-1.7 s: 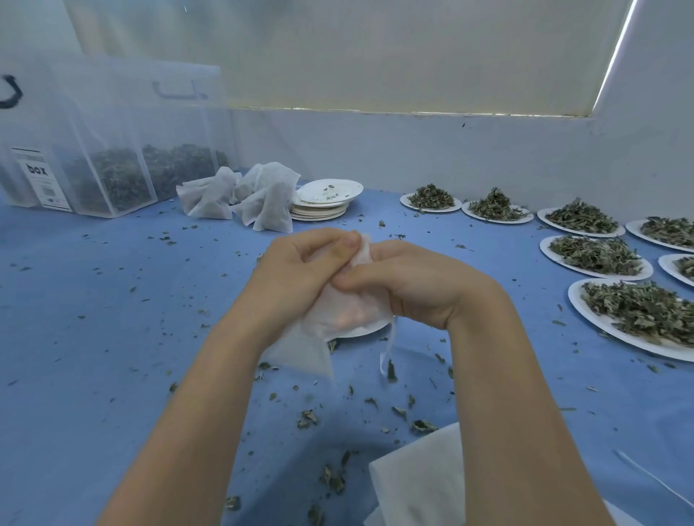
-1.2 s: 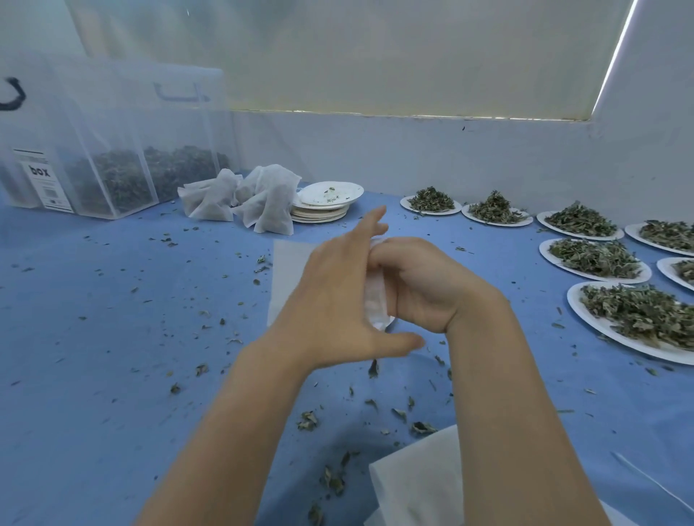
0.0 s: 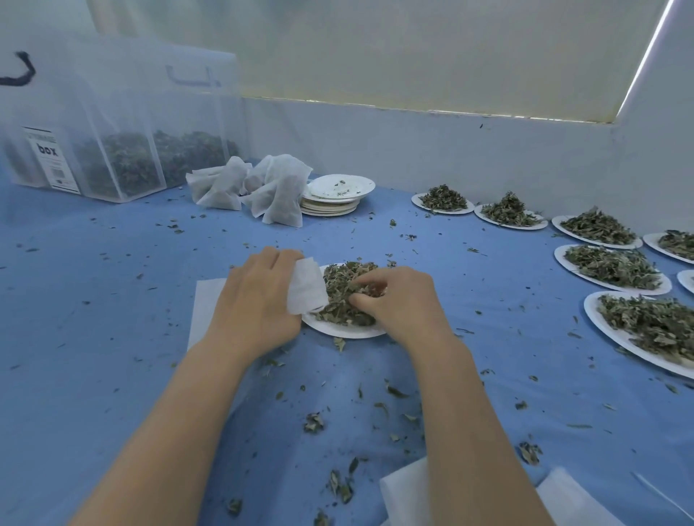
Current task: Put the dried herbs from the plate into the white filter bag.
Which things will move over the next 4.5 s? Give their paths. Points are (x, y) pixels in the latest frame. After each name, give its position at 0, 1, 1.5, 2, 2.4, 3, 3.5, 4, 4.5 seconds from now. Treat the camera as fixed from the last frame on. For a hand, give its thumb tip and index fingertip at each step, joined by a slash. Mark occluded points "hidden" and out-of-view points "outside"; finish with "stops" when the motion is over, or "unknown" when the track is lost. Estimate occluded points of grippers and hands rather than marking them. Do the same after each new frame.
white filter bag: (293, 295) (310, 287) (299, 285) (300, 286) (297, 284) (308, 283) (314, 282) (318, 283) (297, 281)
loose dried herbs: (346, 293) (344, 310) (340, 293) (344, 294) (343, 285) (340, 303) (345, 314) (346, 317) (343, 297)
left hand: (281, 303)/(295, 263) (323, 299)/(314, 258) (303, 290)/(300, 258) (300, 292)/(298, 258) (295, 295)/(295, 259) (319, 293)/(306, 256) (329, 293)/(318, 251) (329, 290)/(323, 258) (303, 292)/(302, 260)
right hand: (351, 294)/(349, 279) (333, 281)/(331, 258) (339, 299)/(335, 259) (351, 280)/(346, 268) (353, 263)/(349, 254) (322, 272)/(339, 245) (327, 281)/(316, 263) (322, 274)/(321, 298) (344, 283)/(348, 281)

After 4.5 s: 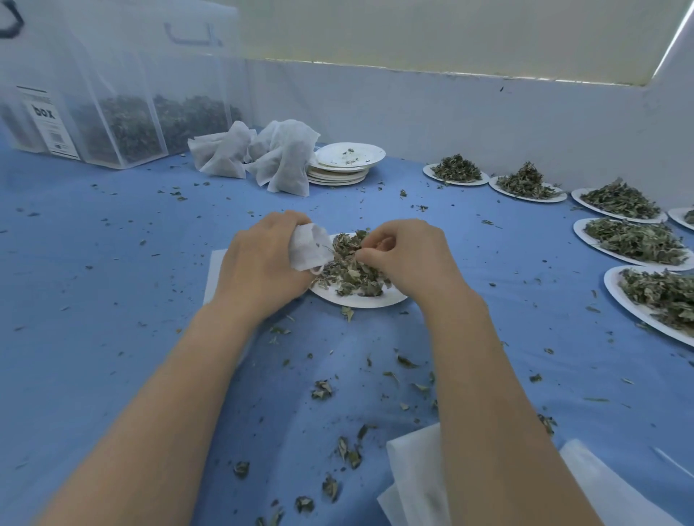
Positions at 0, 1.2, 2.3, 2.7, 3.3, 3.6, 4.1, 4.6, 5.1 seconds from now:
loose dried herbs: (352, 266) (335, 276) (344, 254) (341, 253) (335, 252) (335, 275) (335, 275) (347, 252) (349, 252)
left hand: (311, 260)/(309, 226) (314, 266)/(307, 228) (301, 249)/(292, 232) (297, 253)/(294, 236) (310, 259)/(310, 235) (312, 256)/(311, 238) (312, 243)/(300, 225) (313, 251)/(303, 232) (306, 251)/(300, 231)
right hand: (353, 251)/(358, 249) (317, 246)/(306, 245) (310, 271)/(327, 266) (331, 272)/(337, 270) (320, 248)/(311, 249) (319, 247)/(317, 233) (344, 228)/(329, 223) (347, 268)/(345, 249) (339, 269)/(353, 257)

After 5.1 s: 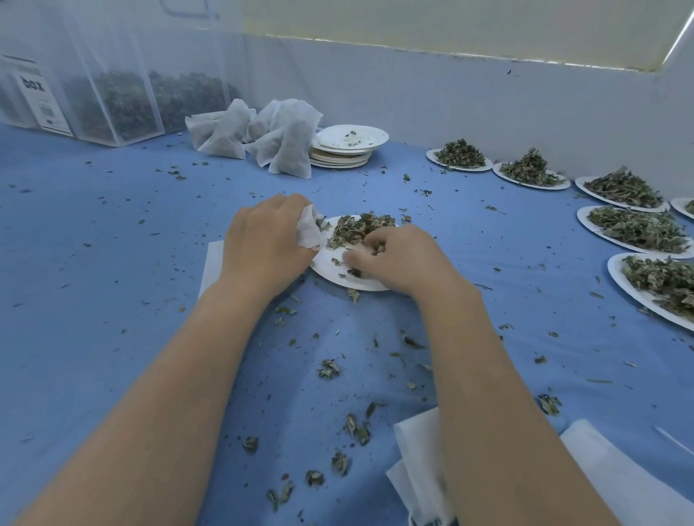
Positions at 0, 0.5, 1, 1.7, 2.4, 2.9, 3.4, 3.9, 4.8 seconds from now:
white filter bag: (306, 229) (307, 233) (311, 229) (314, 219) (308, 219) (312, 226) (318, 221) (319, 217) (305, 216)
left hand: (312, 232)/(305, 211) (317, 248)/(312, 216) (323, 240)/(311, 216) (301, 234)/(300, 195) (293, 236)/(291, 200) (297, 241)/(299, 205) (325, 238)/(317, 201) (338, 233)/(322, 198) (302, 235)/(293, 199)
right hand: (345, 250)/(358, 240) (349, 249)/(335, 247) (328, 235)/(297, 217) (361, 193)/(331, 188) (377, 245)/(380, 226) (380, 211)/(372, 209) (333, 231)/(309, 213) (332, 207)/(322, 208) (380, 210)/(364, 202)

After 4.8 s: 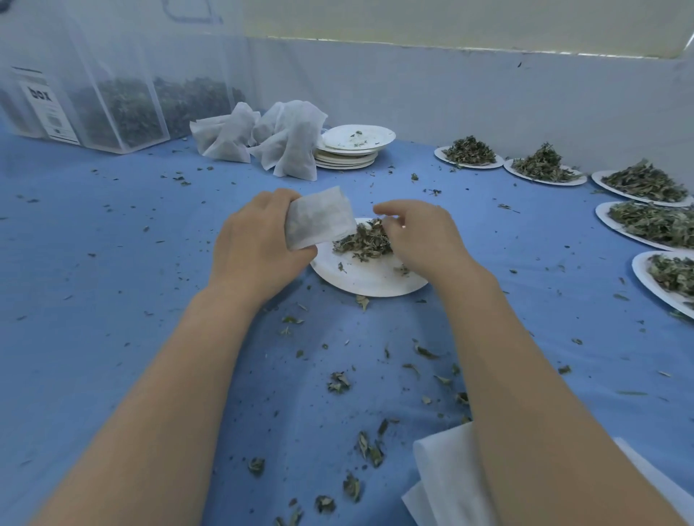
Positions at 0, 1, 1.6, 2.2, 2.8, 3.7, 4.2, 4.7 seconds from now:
loose dried herbs: (365, 241) (354, 247) (358, 214) (351, 247) (351, 247) (344, 247) (352, 211) (343, 215)
left hand: (308, 240)/(298, 203) (310, 240)/(296, 207) (314, 246)/(303, 205) (338, 238)/(318, 198) (318, 226)/(301, 199) (313, 236)/(297, 205) (306, 239)/(300, 208) (327, 236)/(314, 206)
right hand: (388, 212)/(372, 204) (363, 257)/(372, 253) (356, 216)/(341, 202) (337, 214)/(330, 202) (377, 209)/(336, 200) (354, 244)/(358, 253) (355, 212)/(352, 211) (323, 232)/(313, 224)

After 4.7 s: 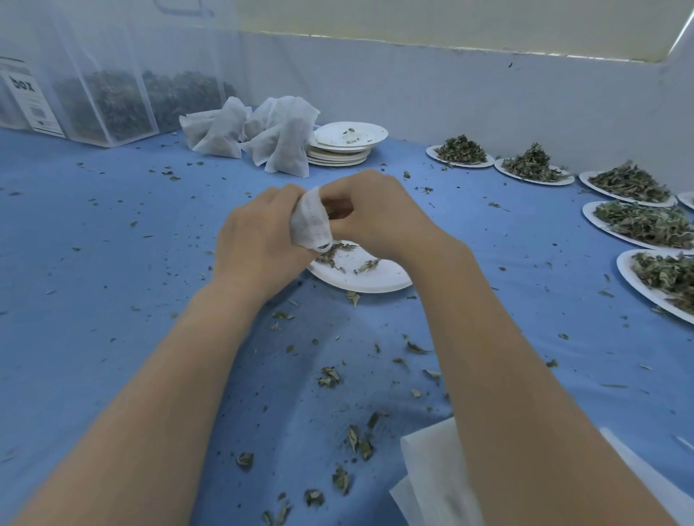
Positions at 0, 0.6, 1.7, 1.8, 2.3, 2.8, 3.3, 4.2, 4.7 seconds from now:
white filter bag: (308, 221) (313, 222) (281, 206) (283, 207) (284, 209) (288, 212) (309, 225) (311, 217) (297, 223)
loose dried herbs: (334, 210) (339, 211) (333, 261) (336, 247) (359, 264) (355, 273) (346, 233) hidden hidden
left hand: (318, 232)/(305, 201) (315, 233)/(307, 204) (294, 211)/(273, 195) (295, 212)/(274, 194) (294, 216)/(276, 199) (296, 221)/(279, 199) (320, 235)/(304, 209) (344, 227)/(315, 213) (321, 250)/(290, 209)
right hand: (314, 228)/(304, 219) (319, 218)/(307, 212) (315, 242)/(322, 250) (306, 241)/(308, 241) (342, 228)/(371, 253) (339, 260)/(341, 251) (338, 224)/(326, 227) (318, 213)/(302, 208) (352, 200)/(337, 202)

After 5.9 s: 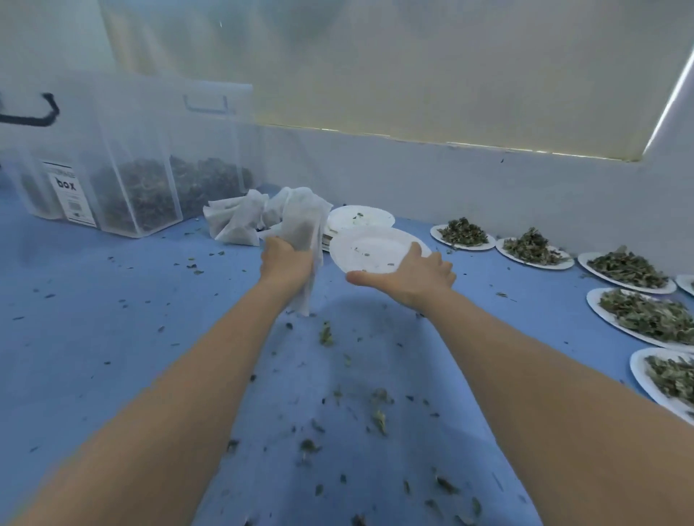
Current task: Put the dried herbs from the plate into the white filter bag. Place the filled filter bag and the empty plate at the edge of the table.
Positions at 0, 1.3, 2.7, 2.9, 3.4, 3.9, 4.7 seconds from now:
white filter bag: (304, 244) (303, 227) stops
white paper plate: (378, 252) (360, 221) stops
paper plate heaped with dried herbs: (669, 382) (669, 382) outside outside (541, 369) (453, 366) (503, 441)
left hand: (303, 258)/(284, 246) (386, 293)/(369, 269) outside/(657, 373) outside/(662, 382) (545, 427)/(504, 357) (436, 406)/(417, 354) outside
right hand: (347, 274)/(412, 242) (384, 286)/(395, 243) outside outside (555, 442)/(558, 310) (455, 422)/(490, 317) outside/(528, 472)

